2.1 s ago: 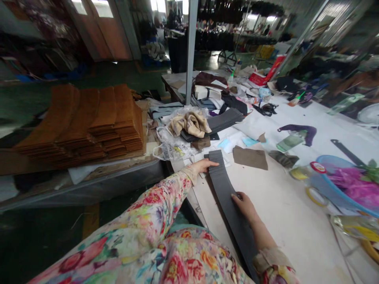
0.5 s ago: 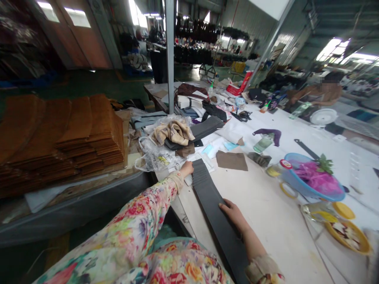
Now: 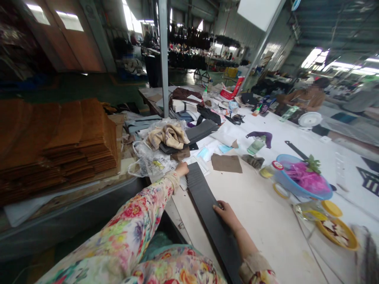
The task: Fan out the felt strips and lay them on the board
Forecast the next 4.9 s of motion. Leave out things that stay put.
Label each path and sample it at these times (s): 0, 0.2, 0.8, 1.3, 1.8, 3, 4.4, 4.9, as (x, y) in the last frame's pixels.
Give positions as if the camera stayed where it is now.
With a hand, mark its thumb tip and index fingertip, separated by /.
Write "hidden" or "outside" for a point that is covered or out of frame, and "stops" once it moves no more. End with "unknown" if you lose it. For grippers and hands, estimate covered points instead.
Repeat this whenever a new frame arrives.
stack of dark grey felt strips: (211, 216) (211, 215) (212, 215) (209, 214) (209, 214) (214, 226) (238, 247) (242, 248)
left hand: (190, 168)/(189, 167) (192, 163)/(191, 163) (195, 176)/(197, 173) (192, 171)/(191, 168) (191, 171)/(189, 167) (210, 214)/(223, 201) (220, 206)/(226, 216) (236, 210)/(234, 199)
right hand: (214, 206)/(215, 203) (215, 206)/(217, 205) (215, 206)/(217, 200) (213, 205)/(215, 200) (215, 206)/(215, 202) (217, 221)/(221, 207) (249, 254)/(240, 243) (254, 265)/(244, 256)

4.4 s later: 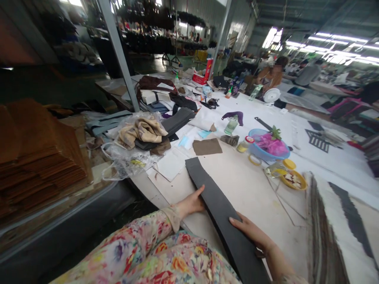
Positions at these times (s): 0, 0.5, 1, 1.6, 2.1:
stack of dark grey felt strips: (223, 215) (227, 215) (227, 217) (269, 217) outside
left hand: (204, 187)/(211, 194) (218, 186)/(216, 177) (217, 185)/(213, 175) (249, 170)/(246, 162) outside
right hand: (231, 217)/(225, 211) (236, 225)/(229, 221) (240, 231)/(232, 220) (296, 244)/(280, 236) outside

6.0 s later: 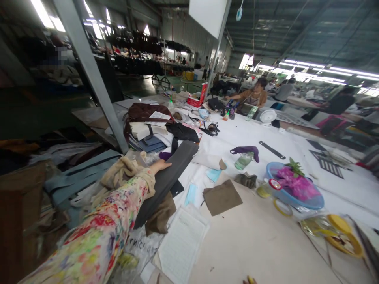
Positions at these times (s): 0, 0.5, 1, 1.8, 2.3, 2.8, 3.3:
stack of dark grey felt strips: hidden (173, 171) (175, 175) outside outside outside outside

